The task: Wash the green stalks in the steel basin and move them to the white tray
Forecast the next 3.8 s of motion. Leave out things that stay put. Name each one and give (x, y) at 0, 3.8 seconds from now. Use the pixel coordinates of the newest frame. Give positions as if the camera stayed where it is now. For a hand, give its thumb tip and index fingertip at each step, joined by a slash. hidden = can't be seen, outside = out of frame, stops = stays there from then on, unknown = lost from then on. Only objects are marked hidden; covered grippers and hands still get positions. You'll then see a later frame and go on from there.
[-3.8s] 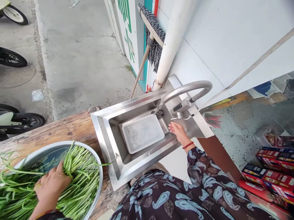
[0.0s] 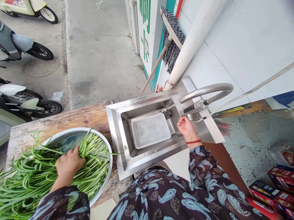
white plastic tray: (150, 130) (101, 168)
left hand: (85, 155)/(79, 146) (95, 168)/(92, 153)
right hand: (183, 117)/(184, 118) (131, 159)/(135, 153)

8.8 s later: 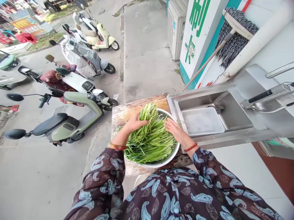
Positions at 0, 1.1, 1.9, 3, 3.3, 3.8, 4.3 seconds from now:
bunch of green stalks: (145, 121) (151, 124) (137, 120) (144, 123) (71, 117) (152, 122) (146, 123)
left hand: (148, 122)/(148, 116) (155, 127)/(152, 121) (153, 129)/(140, 108) (151, 133)/(147, 119) (130, 134)/(117, 104) (153, 133)/(148, 118) (155, 130)/(154, 122)

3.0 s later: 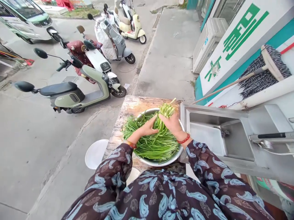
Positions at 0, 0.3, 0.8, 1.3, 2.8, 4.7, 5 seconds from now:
bunch of green stalks: (162, 119) (185, 84) (165, 121) (154, 120) (158, 125) (208, 139) (208, 139)
left hand: (159, 130)/(159, 116) (161, 123)/(154, 93) (160, 132)/(160, 116) (160, 130)/(161, 122) (155, 126)/(158, 119) (162, 126)/(163, 118) (164, 132)/(165, 125)
right hand: (160, 114)/(160, 111) (178, 79)/(165, 81) (169, 119)/(171, 118) (159, 122)/(158, 118) (163, 129)/(161, 120) (207, 131)/(207, 129) (195, 131)/(195, 126)

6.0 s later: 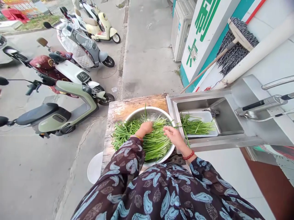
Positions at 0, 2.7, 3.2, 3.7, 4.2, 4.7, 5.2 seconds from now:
thick bunch of green stalks: hidden (150, 123) (139, 116) (142, 118) (146, 126) (142, 113) (143, 128)
left hand: (152, 128)/(152, 124) (158, 131)/(155, 120) (149, 119)/(144, 115) (148, 123)/(147, 119) (154, 128)/(153, 124) (145, 118)/(142, 112) (153, 129)/(152, 122)
right hand: (165, 129)/(163, 127) (153, 118)/(148, 119) (169, 124)/(165, 126) (166, 131)/(163, 131) (164, 134)/(161, 133) (166, 131)/(163, 131) (160, 127)/(154, 118)

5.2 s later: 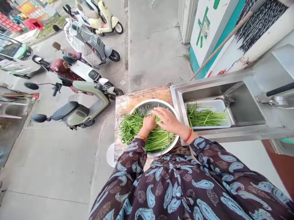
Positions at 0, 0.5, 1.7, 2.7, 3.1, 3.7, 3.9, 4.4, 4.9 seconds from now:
thick bunch of green stalks: (146, 121) (146, 120) (141, 109) (127, 118) (133, 116) (119, 95) (156, 61) (273, 43) (213, 103)
left hand: (156, 122)/(155, 115) (152, 127)/(151, 117) (150, 117)/(143, 108) (134, 121)/(131, 117) (144, 124)/(139, 117) (133, 105)/(119, 94) (171, 85)/(153, 56) (271, 70)/(259, 45) (214, 109)/(214, 98)
right hand: (160, 120)/(153, 111) (157, 118)/(153, 115) (147, 113)/(142, 102) (134, 120)/(135, 114) (135, 129)/(131, 118) (173, 121)/(169, 120) (178, 123)/(174, 122) (214, 126)/(205, 124) (224, 136)/(213, 135)

